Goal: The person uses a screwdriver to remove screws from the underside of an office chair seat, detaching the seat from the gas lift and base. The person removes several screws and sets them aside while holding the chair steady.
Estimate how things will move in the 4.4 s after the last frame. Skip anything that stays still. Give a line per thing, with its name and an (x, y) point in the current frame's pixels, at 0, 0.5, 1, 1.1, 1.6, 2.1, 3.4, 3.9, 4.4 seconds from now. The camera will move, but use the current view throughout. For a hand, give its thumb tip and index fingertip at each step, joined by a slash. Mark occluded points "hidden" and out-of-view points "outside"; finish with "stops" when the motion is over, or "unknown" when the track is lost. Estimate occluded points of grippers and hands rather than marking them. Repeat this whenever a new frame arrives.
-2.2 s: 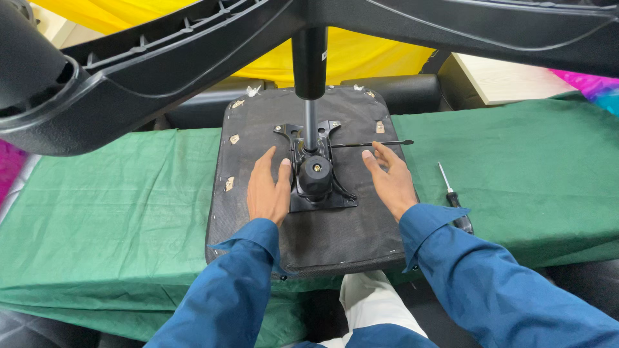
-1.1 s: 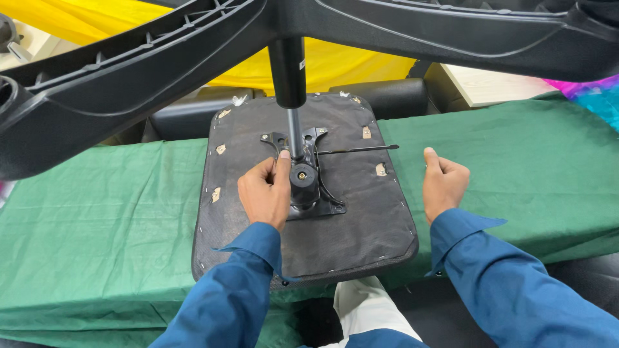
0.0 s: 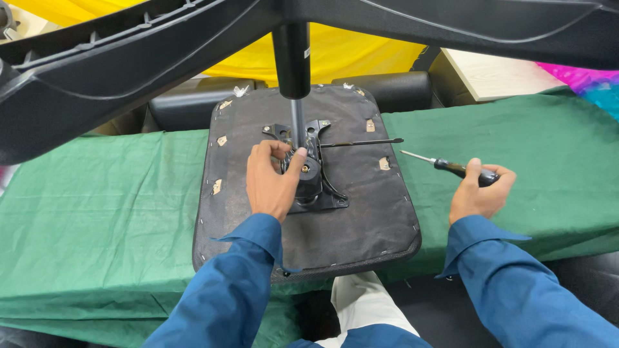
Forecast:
black-handled screwdriver: (451, 167) (397, 169) (430, 192) (434, 196) (398, 213) (411, 163) (404, 141) stops
left hand: (304, 153)/(286, 157) (311, 165)/(297, 156) (310, 163)/(297, 156) (310, 163)/(297, 156) (308, 161)/(296, 155) (308, 162)/(297, 155) stops
right hand: (475, 160)/(486, 170) (416, 135)/(433, 134) (437, 154)/(454, 151) (441, 157)/(457, 155) (402, 177)/(417, 176) (421, 134)/(440, 133) (406, 112)/(420, 113) (404, 115)/(416, 113) (407, 117)/(420, 101)

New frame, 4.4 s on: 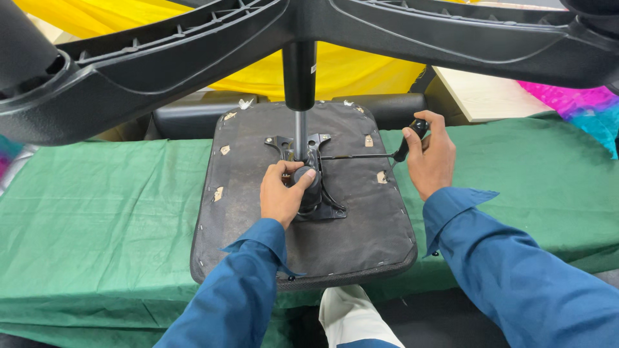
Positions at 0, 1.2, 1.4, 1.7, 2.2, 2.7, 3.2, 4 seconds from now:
right hand: (407, 130)/(419, 116) (410, 127)/(412, 110) (419, 127)/(417, 109) (408, 124)/(412, 111) (407, 129)/(415, 118) (426, 128)/(418, 115) (422, 130)/(426, 116) (418, 133)/(415, 122)

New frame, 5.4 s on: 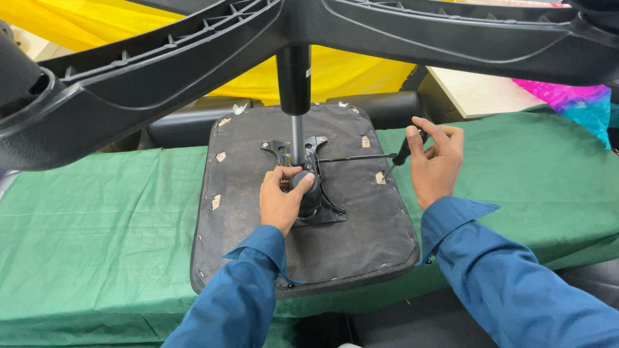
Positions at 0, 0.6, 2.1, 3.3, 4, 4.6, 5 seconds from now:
right hand: (410, 129)/(414, 117) (416, 128)/(419, 117) (420, 131)/(417, 114) (430, 133)/(430, 118) (425, 127)/(424, 110) (422, 128)/(423, 121) (433, 126)/(426, 118)

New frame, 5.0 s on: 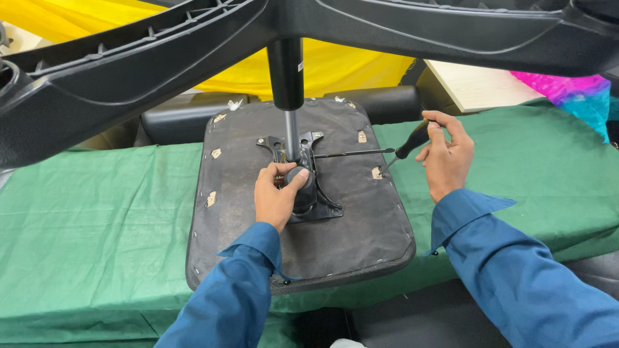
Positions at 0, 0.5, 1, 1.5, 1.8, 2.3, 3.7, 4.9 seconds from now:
right hand: (430, 123)/(424, 114) (423, 122)/(422, 110) (418, 119)/(424, 105) (416, 117)/(420, 106) (425, 122)/(425, 105) (428, 123)/(428, 109) (420, 124)/(425, 113) (415, 124)/(417, 112)

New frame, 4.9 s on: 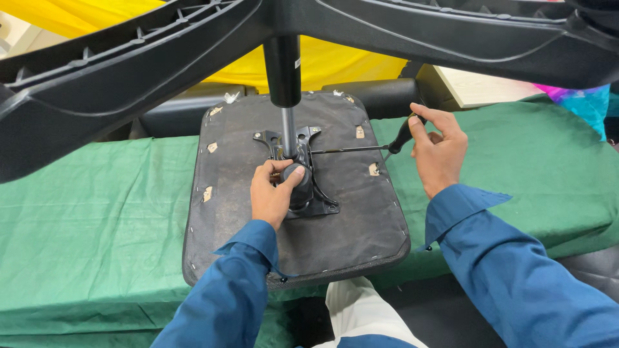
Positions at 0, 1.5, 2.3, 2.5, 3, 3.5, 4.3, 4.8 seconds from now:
right hand: (411, 122)/(413, 109) (420, 115)/(421, 103) (419, 110)/(419, 102) (417, 113)/(417, 101) (415, 111)/(415, 99) (409, 113)/(412, 101) (426, 120)/(422, 101) (421, 113)/(426, 97)

